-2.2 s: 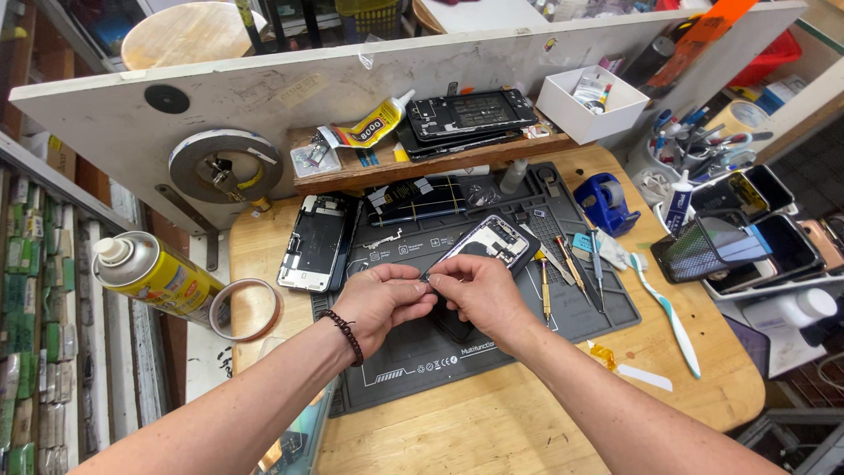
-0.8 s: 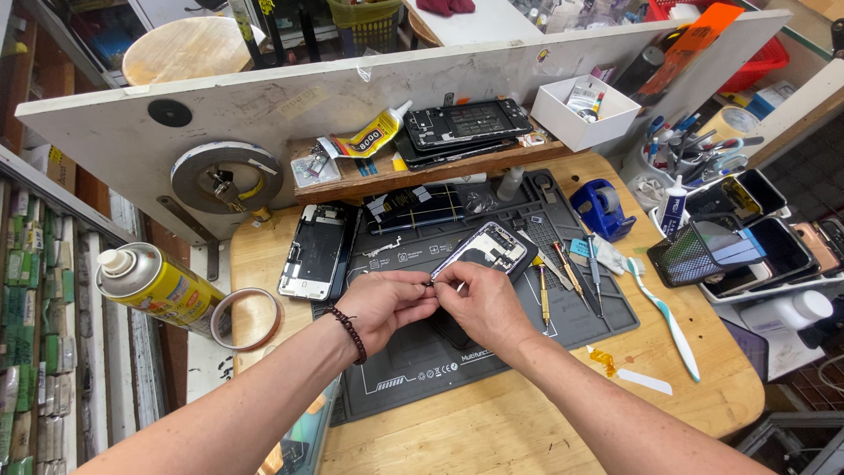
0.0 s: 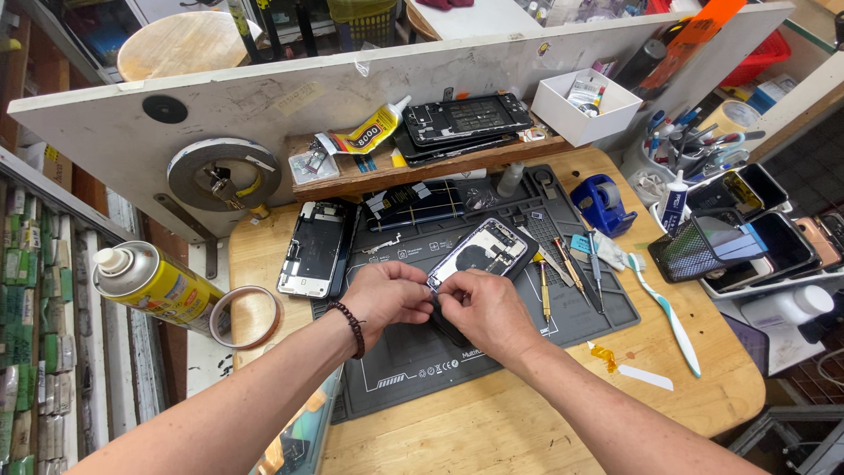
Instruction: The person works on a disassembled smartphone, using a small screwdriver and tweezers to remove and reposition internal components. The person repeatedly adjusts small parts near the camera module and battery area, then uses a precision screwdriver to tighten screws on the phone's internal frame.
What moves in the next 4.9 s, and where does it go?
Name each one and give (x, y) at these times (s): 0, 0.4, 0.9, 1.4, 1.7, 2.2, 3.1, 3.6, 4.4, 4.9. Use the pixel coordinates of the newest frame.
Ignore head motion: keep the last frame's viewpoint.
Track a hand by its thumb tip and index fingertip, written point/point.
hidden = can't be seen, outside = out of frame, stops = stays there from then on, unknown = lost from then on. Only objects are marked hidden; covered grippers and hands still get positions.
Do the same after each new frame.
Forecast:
left hand: (426, 291)/(427, 282) (424, 272)/(423, 273) (436, 284)/(426, 279) (436, 286)/(428, 278) (437, 286)/(428, 277) (435, 286)/(428, 277) (431, 282)/(426, 279) (432, 283)/(426, 281) (429, 286)/(426, 279) (427, 289)/(420, 281)
right hand: (443, 298)/(445, 296) (448, 289)/(451, 291) (447, 290)/(449, 290) (447, 291)/(452, 290) (445, 302)/(448, 294) (440, 302)/(445, 278) (443, 305)/(442, 290) (443, 307)/(439, 293) (444, 308)/(438, 295) (477, 290)/(483, 285)

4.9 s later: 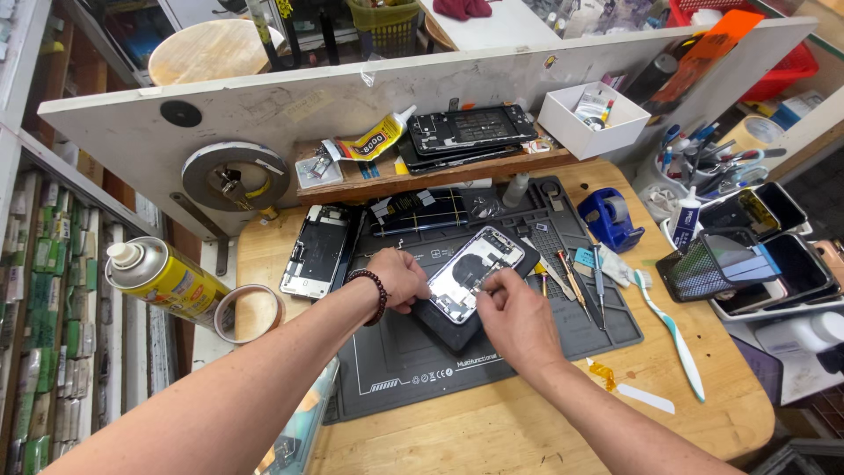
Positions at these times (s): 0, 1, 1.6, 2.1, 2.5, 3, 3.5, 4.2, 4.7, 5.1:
left hand: (429, 295)/(423, 288) (440, 306)/(432, 300) (442, 307)/(429, 299) (446, 307)/(430, 298) (446, 310)/(429, 289) (443, 306)/(429, 276) (438, 298)/(427, 272) (437, 295)/(425, 276) (436, 287)/(422, 274) (439, 293)/(424, 277)
right hand: (478, 299)/(485, 294) (449, 312)/(497, 247) (460, 307)/(505, 245) (451, 314)/(496, 245) (490, 294)/(525, 251) (492, 301)/(527, 279) stops

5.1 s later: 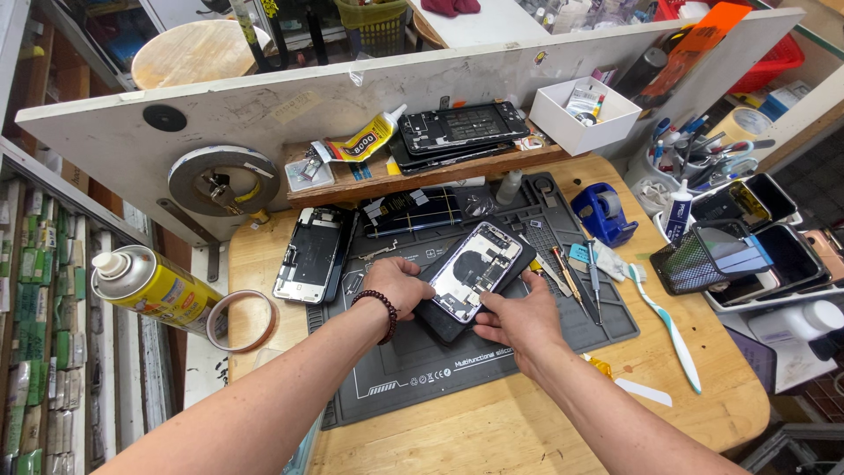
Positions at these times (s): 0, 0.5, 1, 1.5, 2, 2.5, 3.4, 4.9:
small metal bracket: hidden hidden hidden (362, 279) (397, 263) (434, 272) hidden hidden
left hand: (435, 293)/(419, 277) (433, 293)/(418, 276) (404, 283)/(397, 276) (350, 289)/(351, 284) (403, 274)/(407, 260) (429, 274)/(431, 270) (439, 273)/(436, 275) (442, 284)/(440, 281)
right hand: (482, 297)/(521, 274) (482, 297)/(521, 273) (496, 287)/(524, 271) (500, 273)/(509, 258) (495, 266)/(496, 255) (455, 282)/(449, 274) (469, 285)/(467, 276) (455, 300)/(464, 282)

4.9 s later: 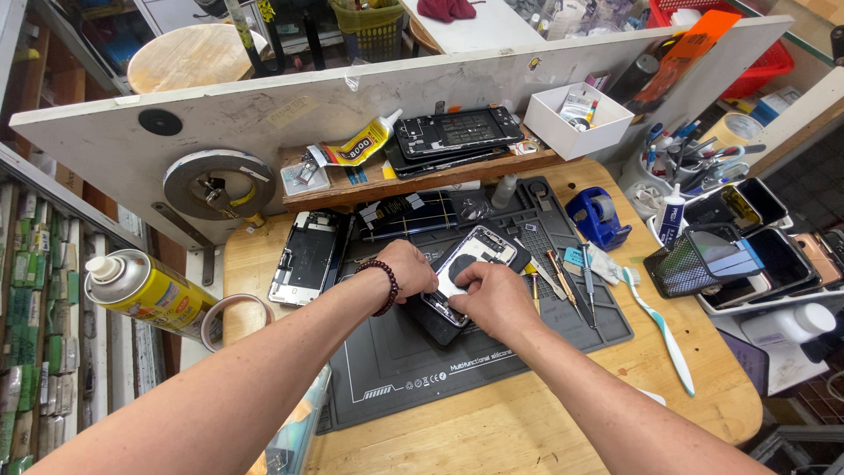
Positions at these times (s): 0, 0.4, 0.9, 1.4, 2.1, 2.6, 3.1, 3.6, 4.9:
gold precision screwdriver: hidden hidden (542, 302) (486, 264) (482, 270) stops
right hand: (451, 304)/(460, 286) (501, 260)/(507, 263) (538, 289)/(545, 295) (475, 267)/(475, 270) (470, 269)/(471, 272) (466, 273)/(467, 275) stops

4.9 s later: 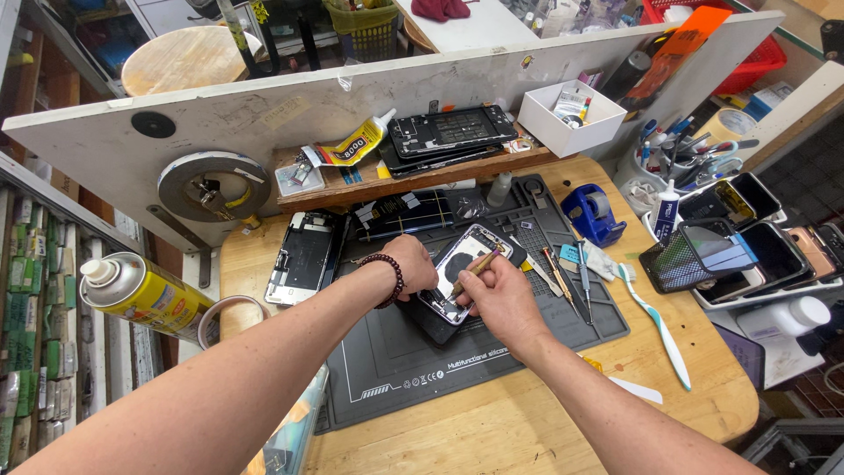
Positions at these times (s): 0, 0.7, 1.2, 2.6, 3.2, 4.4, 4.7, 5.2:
gold precision screwdriver: (476, 270) (477, 270) (478, 271) (453, 282) stops
left hand: (437, 285)/(431, 283) (434, 280)/(428, 281) (433, 280)/(430, 282) (417, 292)/(423, 283) (424, 292)/(423, 283) (423, 294)/(418, 292) stops
right hand: (462, 274)/(464, 275) (464, 274)/(465, 276) (465, 273)/(466, 275) (437, 293)/(439, 286) (439, 291)/(441, 288) (436, 292)/(438, 285) (435, 295)/(437, 285) (434, 300)/(438, 287)

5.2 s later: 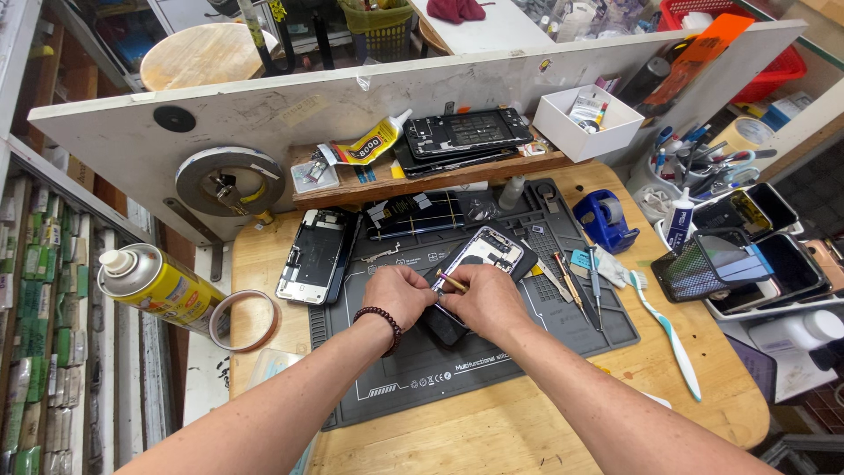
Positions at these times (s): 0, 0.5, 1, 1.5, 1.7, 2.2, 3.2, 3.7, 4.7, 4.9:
gold precision screwdriver: (458, 285) (458, 284) (461, 284) (509, 258) (566, 272) (553, 290) (556, 312) stops
blue-silver precision screwdriver: (595, 281) (595, 281) (595, 281) (595, 281) (595, 281) (595, 281) (595, 281) (595, 281) (593, 263) (605, 238)
left hand: (434, 297)/(425, 295) (433, 298)/(425, 294) (441, 297)/(424, 295) (439, 298)/(423, 295) (436, 298)/(420, 295) (434, 298)/(418, 296) (435, 294)/(417, 292) (435, 288)/(420, 295) (409, 323)/(398, 333) (402, 327)/(391, 337)
right hand: (442, 301)/(447, 289) (450, 296)/(446, 287) (450, 296)/(452, 290) (493, 265)/(493, 268) (541, 279)/(546, 281) (520, 300)/(537, 282) (560, 283)/(566, 280) (522, 304)/(540, 297) (578, 276)/(602, 274) (597, 257)/(607, 260)

